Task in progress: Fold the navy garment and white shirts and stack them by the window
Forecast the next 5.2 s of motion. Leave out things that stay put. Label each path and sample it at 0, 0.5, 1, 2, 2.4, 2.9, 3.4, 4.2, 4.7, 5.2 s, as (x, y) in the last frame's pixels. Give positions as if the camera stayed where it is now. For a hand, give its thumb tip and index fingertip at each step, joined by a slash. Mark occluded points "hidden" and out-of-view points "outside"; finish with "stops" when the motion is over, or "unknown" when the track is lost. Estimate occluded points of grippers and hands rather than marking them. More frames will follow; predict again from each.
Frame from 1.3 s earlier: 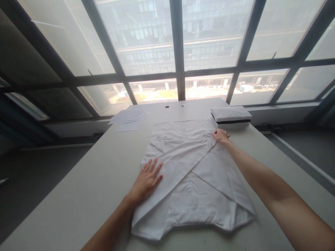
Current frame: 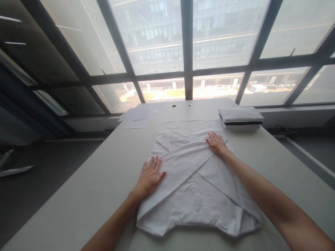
left hand: (165, 172)/(162, 159) (153, 167)/(155, 157) (152, 199)/(156, 181) (166, 170)/(167, 159) (161, 168)/(161, 158) (143, 173)/(143, 170) (138, 222)/(140, 227) (144, 182)/(151, 174) (159, 169)/(158, 158) (165, 172)/(164, 160)
right hand: (207, 140)/(208, 134) (208, 141)/(209, 135) (208, 141)/(209, 136) (218, 144)/(217, 137) (216, 158)/(215, 149) stops

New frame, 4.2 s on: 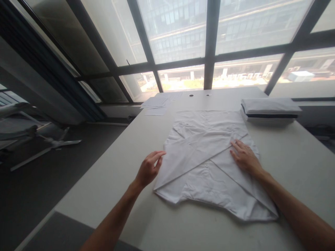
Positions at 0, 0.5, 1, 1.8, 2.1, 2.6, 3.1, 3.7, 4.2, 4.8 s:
white shirt: (210, 160) (208, 158) (207, 159) (207, 159) (207, 159) (206, 159) (205, 159) (207, 159) (205, 155) (203, 149)
left hand: (162, 158)/(167, 153) (174, 151)/(173, 142) (179, 154)/(179, 144) (179, 154)/(179, 144) (179, 154)/(179, 144) (179, 154)/(179, 145) (179, 154)/(180, 144) (181, 158)/(183, 148) (182, 157)/(183, 146) (183, 152)/(184, 142)
right hand: (232, 150)/(231, 142) (231, 150)/(231, 142) (232, 149)/(231, 142) (234, 148)/(234, 139) (233, 151)/(233, 142) (238, 143)/(239, 137) (233, 143)/(236, 137) (231, 158)/(230, 147) (229, 157)/(228, 147) (226, 150)/(226, 140)

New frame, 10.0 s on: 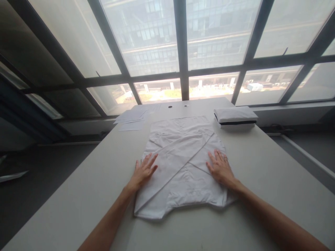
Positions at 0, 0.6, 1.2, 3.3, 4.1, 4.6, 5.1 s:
white shirt: (184, 163) (195, 167) (194, 167) (186, 169) (189, 154) stops
left hand: (156, 165)/(157, 155) (173, 178)/(173, 164) (155, 143)/(156, 142) (113, 208)/(114, 212) (140, 155)/(140, 156) (157, 158)/(158, 151) (180, 170)/(181, 159)
right hand: (208, 163)/(210, 153) (225, 155)/(223, 147) (225, 201)/(222, 193) unknown

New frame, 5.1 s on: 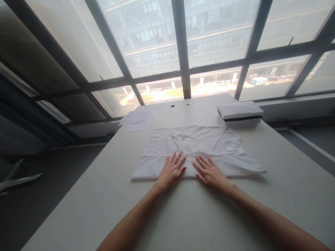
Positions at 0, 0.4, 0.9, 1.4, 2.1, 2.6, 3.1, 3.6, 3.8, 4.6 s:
right hand: (198, 175)/(193, 163) (199, 169)/(199, 156) (233, 161)/(231, 149) (233, 163)/(230, 150) (222, 172)/(215, 160) (221, 174)/(214, 162) (220, 173)/(214, 162) (217, 147)/(207, 149) (237, 145)/(225, 145) (220, 169)/(214, 157)

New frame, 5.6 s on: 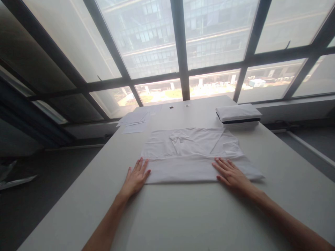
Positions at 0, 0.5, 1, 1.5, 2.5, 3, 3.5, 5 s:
white shirt: (192, 155) (193, 155) (192, 155) (191, 156) (189, 174) (190, 174) (190, 174) (193, 179)
left hand: (149, 170)/(147, 160) (170, 183)/(174, 169) (173, 187)/(176, 172) (172, 185)/(176, 171) (171, 181)/(167, 193) (145, 153)/(146, 150) (151, 144)/(153, 140) (138, 181)/(143, 179)

